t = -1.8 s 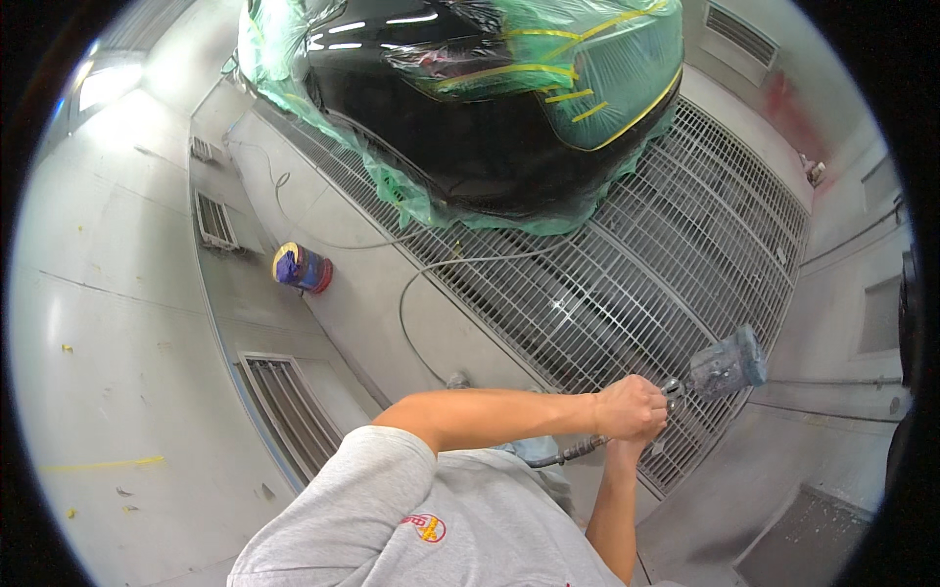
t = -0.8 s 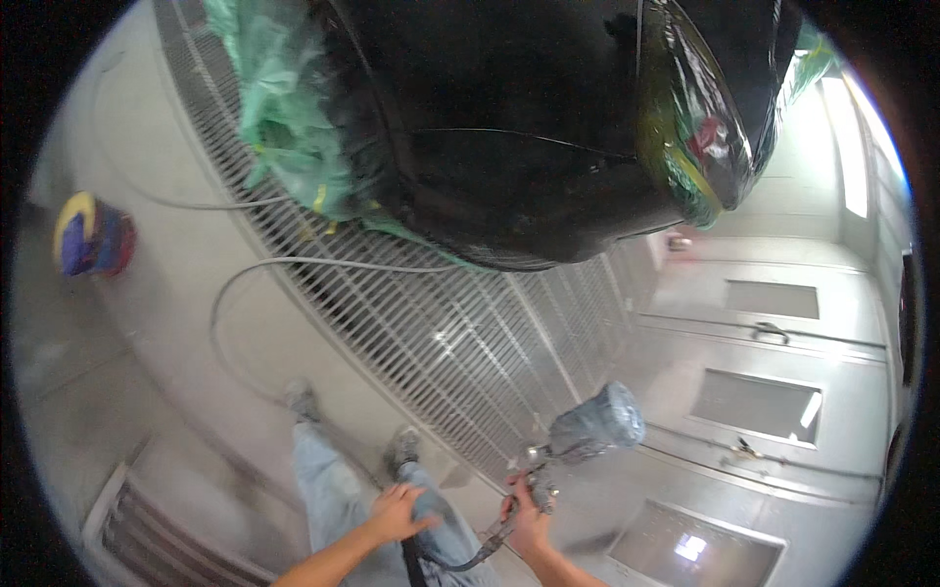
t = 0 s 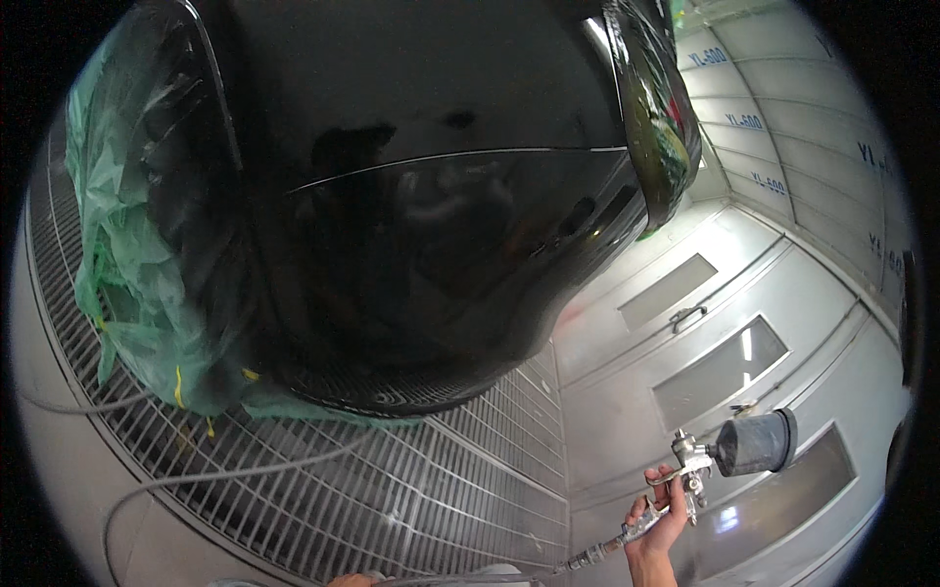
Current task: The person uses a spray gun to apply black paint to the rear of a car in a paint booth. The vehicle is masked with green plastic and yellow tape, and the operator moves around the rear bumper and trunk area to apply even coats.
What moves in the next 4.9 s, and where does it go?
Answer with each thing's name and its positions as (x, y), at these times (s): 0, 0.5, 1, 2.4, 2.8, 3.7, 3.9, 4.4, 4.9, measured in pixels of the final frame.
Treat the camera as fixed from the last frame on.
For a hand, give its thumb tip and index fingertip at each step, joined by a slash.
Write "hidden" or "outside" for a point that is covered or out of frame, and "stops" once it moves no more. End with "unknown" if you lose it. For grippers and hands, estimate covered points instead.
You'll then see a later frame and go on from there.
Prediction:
spray gun with gray paint cup: (712, 455) (630, 501) (633, 496) (647, 478) (557, 494) (524, 482) (544, 477) (543, 466) (578, 460)
gray air hose: (397, 581) (352, 544) (345, 543) (315, 513) (276, 502) (236, 491) (203, 468) (203, 482) (214, 518)
left hand: (394, 586)/outside (354, 545)/(337, 548) (352, 539)/(325, 545) (326, 516)/(310, 512) (285, 501)/(268, 498) (234, 500)/(231, 489) (204, 477)/(194, 468) (213, 481)/(194, 496) (219, 521)/(202, 518)
right hand: (681, 477)/(664, 469) (599, 518)/(588, 509) (600, 519)/(584, 511) (604, 500)/(590, 487) (514, 510)/(509, 499) (503, 490)/(481, 479) (525, 480)/(511, 471) (524, 469)/(513, 462) (552, 464)/(542, 458)

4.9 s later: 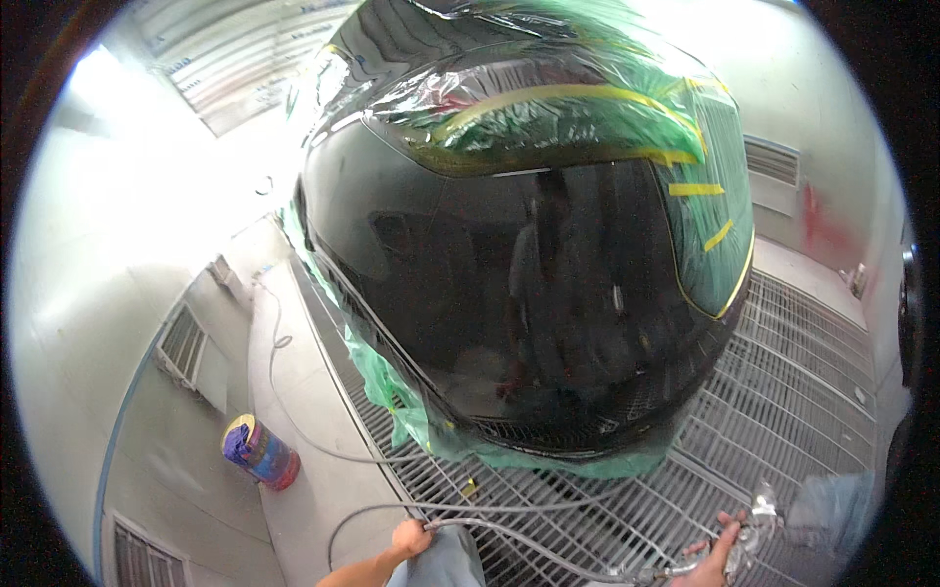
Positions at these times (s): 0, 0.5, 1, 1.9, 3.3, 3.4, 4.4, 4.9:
spray gun with gray paint cup: (778, 521) (712, 169) (710, 86) (467, 115) (795, 535) (790, 543) (507, 377) (514, 457)
gray air hose: (435, 525) outside (289, 575) (229, 517) outside outside outside outside
left hand: (435, 527)/(428, 525) outside (284, 567)/(275, 569) (227, 515)/(225, 512) outside outside outside outside
right hand: (734, 525)/(734, 515) (710, 249)/(692, 286) (676, 156)/(692, 184) (390, 180)/(417, 200) (750, 551)/(736, 559) (751, 559)/(736, 566) (482, 445)/(500, 449) (501, 504)/(510, 503)

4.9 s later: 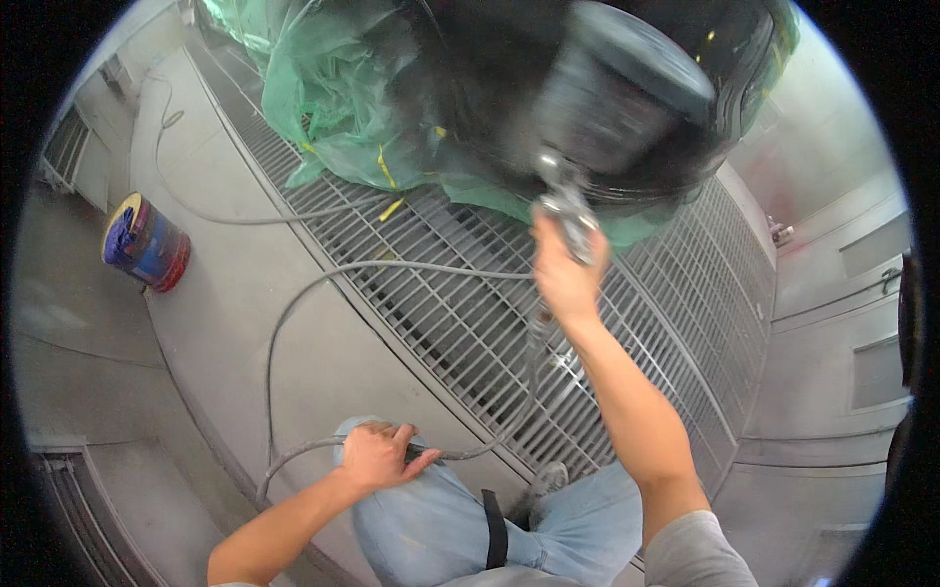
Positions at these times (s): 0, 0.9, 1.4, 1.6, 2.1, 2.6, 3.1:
spray gun with gray paint cup: (573, 161) (772, 232) (734, 245) (731, 237) (777, 173) (777, 170) (754, 144)
gray air hose: (419, 452) (509, 425) (566, 427) (628, 437) (705, 364) (706, 339) (758, 298)
left hand: (435, 454)/(408, 438) (518, 434)/(508, 417) (565, 411)/(558, 412) (621, 419)/(620, 420) (703, 358)/(698, 353) (712, 345)/(700, 343) (764, 295)/(755, 302)
right hand: (544, 220)/(548, 223) (755, 237)/(748, 242) (720, 262)/(710, 257) (730, 271)/(720, 264) (771, 186)/(767, 192) (770, 182)/(765, 184) (759, 156)/(758, 158)

